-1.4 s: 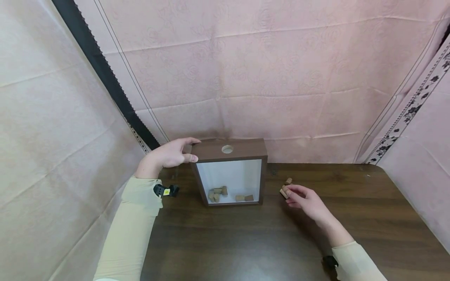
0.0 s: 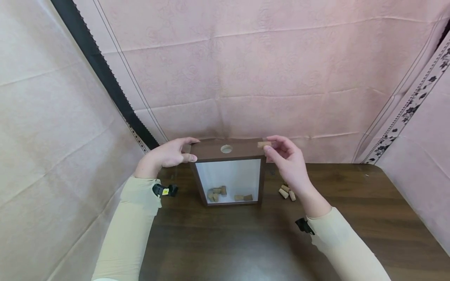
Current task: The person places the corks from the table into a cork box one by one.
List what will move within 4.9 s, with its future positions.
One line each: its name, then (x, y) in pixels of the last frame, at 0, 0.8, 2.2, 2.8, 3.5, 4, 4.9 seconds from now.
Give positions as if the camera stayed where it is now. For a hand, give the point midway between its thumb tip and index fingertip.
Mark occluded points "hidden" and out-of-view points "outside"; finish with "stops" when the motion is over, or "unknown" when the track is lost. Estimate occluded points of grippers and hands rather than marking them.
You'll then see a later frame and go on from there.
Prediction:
tan wine cork: (264, 144) (230, 140) (241, 190) stops
left hand: (196, 150) (196, 150) (196, 150) (196, 150) (205, 151) stops
right hand: (264, 144) (228, 138) (224, 146) (225, 145) (225, 143) (238, 140) (287, 181)

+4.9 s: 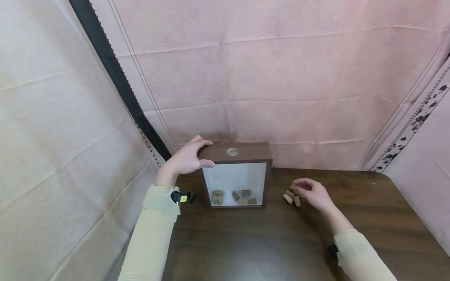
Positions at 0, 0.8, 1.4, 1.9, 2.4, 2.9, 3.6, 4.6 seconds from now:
tan wine cork: (297, 201) (297, 201) (297, 201) (298, 202) (299, 202) (300, 202) (297, 186) (273, 148)
right hand: (292, 185) (296, 198) (296, 199) (296, 200) (297, 203) (299, 202) (295, 184) (270, 148)

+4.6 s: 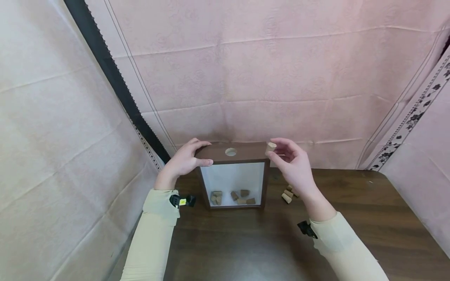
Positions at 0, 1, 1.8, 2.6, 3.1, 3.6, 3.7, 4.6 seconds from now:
tan wine cork: (271, 148) (234, 143) (241, 191) stops
right hand: (268, 147) (231, 143) (230, 145) (248, 143) (285, 168) (289, 196) (289, 197) (286, 199)

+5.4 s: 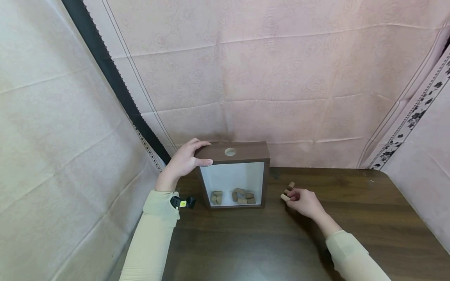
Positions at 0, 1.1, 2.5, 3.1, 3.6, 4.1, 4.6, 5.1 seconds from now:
pale wine cork: (285, 198) (294, 168) (236, 144) (233, 148) (226, 202) stops
right hand: (286, 200) (294, 168) (236, 141) (232, 144) (230, 147) (231, 147) (246, 146) (280, 161)

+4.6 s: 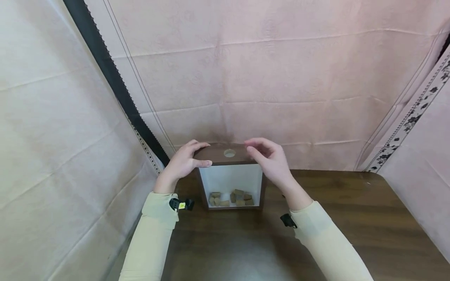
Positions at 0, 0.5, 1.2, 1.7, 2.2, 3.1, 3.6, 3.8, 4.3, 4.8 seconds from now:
tan wine cork: (286, 195) (286, 195) (286, 195) (287, 195) (286, 195) (285, 197) (284, 197) (283, 195) (285, 186) (291, 170)
right hand: (245, 147) (279, 163) (287, 192) (287, 194) (284, 193) (283, 197) (283, 198) (283, 196) (284, 185) (291, 170)

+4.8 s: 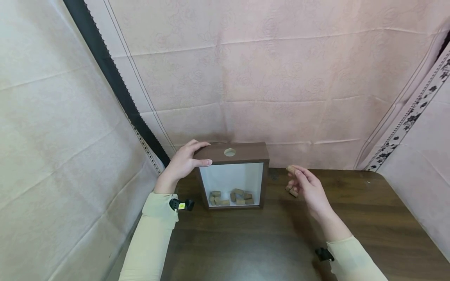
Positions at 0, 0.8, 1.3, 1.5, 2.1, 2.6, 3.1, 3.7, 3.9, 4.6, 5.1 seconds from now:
tan wine cork: (291, 169) (270, 157) (240, 144) (234, 142) (232, 147) (229, 171) (227, 196) stops
right hand: (292, 169) (271, 156) (243, 142) (235, 140) (232, 143) (231, 147) (230, 148) (230, 148) (231, 150) (279, 160) (289, 180)

